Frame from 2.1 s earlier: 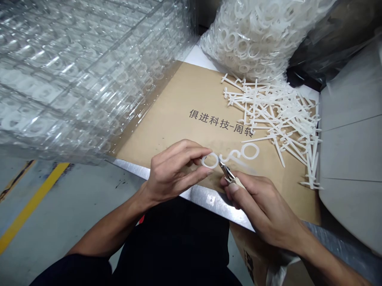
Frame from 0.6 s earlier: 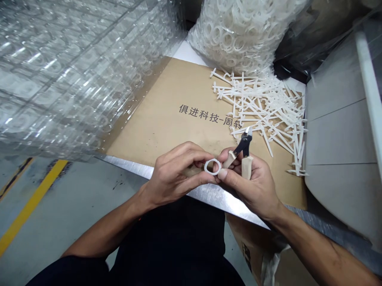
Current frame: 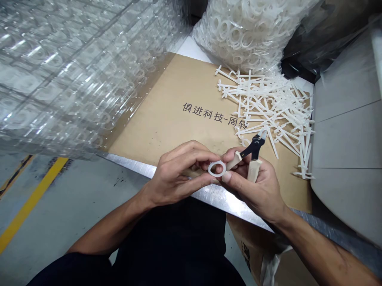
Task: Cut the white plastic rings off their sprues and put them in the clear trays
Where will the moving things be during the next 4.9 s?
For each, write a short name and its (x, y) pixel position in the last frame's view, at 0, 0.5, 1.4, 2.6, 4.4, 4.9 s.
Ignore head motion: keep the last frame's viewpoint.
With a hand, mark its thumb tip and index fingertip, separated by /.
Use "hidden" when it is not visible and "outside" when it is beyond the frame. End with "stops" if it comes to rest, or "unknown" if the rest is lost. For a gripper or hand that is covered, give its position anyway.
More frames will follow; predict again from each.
white plastic ring: (217, 168) (217, 168) (218, 167) (216, 166) (94, 195) hidden
left hand: (217, 179)/(221, 162) (220, 181)/(220, 162) (220, 179)/(220, 162) (218, 177)/(220, 161) (94, 204)/(105, 177) outside

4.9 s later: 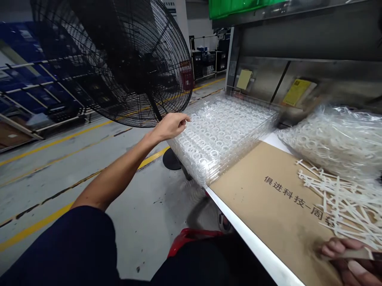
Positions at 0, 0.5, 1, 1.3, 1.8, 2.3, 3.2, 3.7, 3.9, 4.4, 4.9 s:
cutting pliers with cream handles: hidden hidden outside outside (371, 254) (323, 260) (324, 258) (315, 257) (314, 257) (313, 256) (318, 257)
white plastic ring: hidden hidden hidden (317, 224) (267, 196) (301, 219) (304, 227) (295, 227) stops
white plastic sprue: hidden hidden hidden (320, 222) (271, 190) (294, 211) (309, 222) (309, 233) (311, 237) (310, 237) (306, 233)
left hand: (184, 125)/(191, 123) (200, 140)/(208, 135) (351, 262)/(348, 239) (322, 235)/(320, 225) (271, 203)/(270, 194) (301, 227)/(304, 211) (307, 236)/(312, 226) (300, 240)/(298, 219) (297, 241)/(294, 223) (293, 237)/(295, 220) (294, 238)/(292, 223)

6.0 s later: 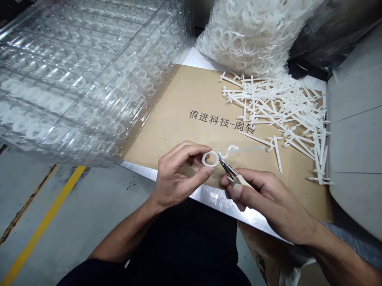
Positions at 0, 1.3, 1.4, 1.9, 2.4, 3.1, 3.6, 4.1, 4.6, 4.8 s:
cutting pliers with cream handles: (230, 173) (231, 175) (231, 174) (228, 170) (249, 157) (226, 162) (243, 142) (237, 143) (233, 146) (234, 148)
white plastic ring: (210, 159) (211, 161) (211, 161) (205, 154) (201, 144) hidden hidden hidden hidden hidden
white plastic sprue: (236, 149) (237, 153) (237, 153) (265, 151) (265, 151) (265, 151) hidden hidden hidden hidden
left hand: (212, 168)/(212, 151) (212, 168)/(214, 153) (213, 168)/(214, 153) (206, 161)/(206, 148) (206, 150)/(201, 133) outside outside (298, 11)/outside outside outside
right hand: (228, 182)/(232, 197) (229, 182)/(233, 201) (228, 181)/(236, 202) (227, 178)/(238, 198) (242, 165)/(237, 167) (231, 176)/(228, 165) (244, 154)/(249, 143) (239, 153)/(248, 140) (237, 156)/(242, 145) (238, 154)/(240, 149)

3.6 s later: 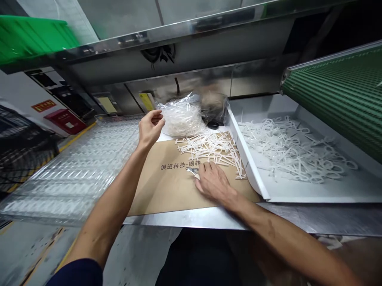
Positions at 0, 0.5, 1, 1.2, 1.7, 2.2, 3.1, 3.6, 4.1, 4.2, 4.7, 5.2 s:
cutting pliers with cream handles: (195, 172) (190, 174) (188, 177) (188, 177) (189, 179) (186, 176) (195, 173) (194, 175) (180, 188) (180, 187) (182, 191) (183, 191)
white plastic ring: hidden hidden hidden hidden hidden hidden (171, 183) (166, 181) (163, 182) (163, 183) (169, 184) (169, 185)
white plastic ring: hidden hidden hidden hidden hidden hidden (183, 172) (180, 170) (176, 168) (176, 168) (183, 170) (183, 170)
white plastic sprue: hidden hidden hidden hidden hidden hidden (178, 177) (174, 175) (171, 173) (171, 173) (178, 174) (179, 174)
left hand: (164, 120)/(162, 111) (178, 128)/(177, 117) (265, 145)/(265, 141) (257, 141)/(259, 136) (256, 120)/(256, 119) unknown
right hand: (197, 179)/(200, 172) (193, 180)/(196, 170) (192, 182)/(194, 174) (192, 180)/(195, 177) (192, 181)/(194, 174) (190, 183)/(194, 173) (195, 178)/(195, 166) (193, 182)/(188, 166) (181, 194)/(176, 186) (180, 192)/(176, 190) (180, 196)/(183, 203) (182, 195)/(184, 203)

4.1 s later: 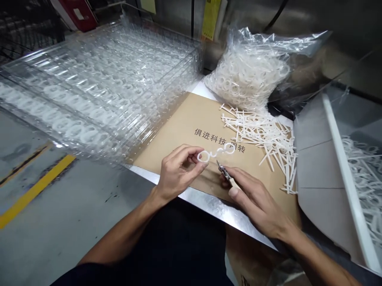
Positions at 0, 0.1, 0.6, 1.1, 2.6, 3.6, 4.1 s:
white plastic ring: (204, 156) (204, 157) (210, 163) (210, 164) (212, 165) (214, 167) (214, 168)
white plastic ring: (229, 148) (229, 149) (235, 154) (236, 155) (238, 158) stops
white plastic sprue: (218, 151) (219, 152) (226, 156) (227, 157) (230, 160) (232, 162) (232, 163)
left hand: (206, 162)/(205, 153) (207, 164)/(205, 153) (211, 170)/(210, 159) (212, 171)/(211, 159) (215, 173)/(212, 160) (217, 175)/(215, 162) (217, 176)/(216, 163)
right hand: (229, 187)/(218, 169) (230, 185)/(218, 175) (228, 189)/(224, 195) (230, 189)/(226, 197) (230, 190)/(224, 196) (231, 187)/(227, 200) (231, 186)/(229, 202)

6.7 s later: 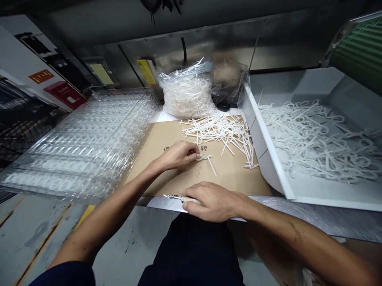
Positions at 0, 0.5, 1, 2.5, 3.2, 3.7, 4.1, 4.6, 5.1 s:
cutting pliers with cream handles: (182, 199) (181, 199) (189, 174) (191, 175) (191, 174) (191, 174) stops
white plastic ring: (198, 157) (193, 159) (171, 165) (174, 168) stops
white plastic sprue: (210, 161) (202, 156) (183, 156) (191, 159) (193, 160) (193, 160) (211, 160) stops
left hand: (199, 155)/(199, 157) (193, 162)/(191, 156) (176, 169)/(170, 163) (178, 173)/(173, 166) stops
right hand: (186, 206)/(195, 211) (184, 206)/(188, 212) (189, 178)/(191, 188) (190, 178)/(192, 188) (190, 177)/(193, 189) (190, 177)/(197, 190) stops

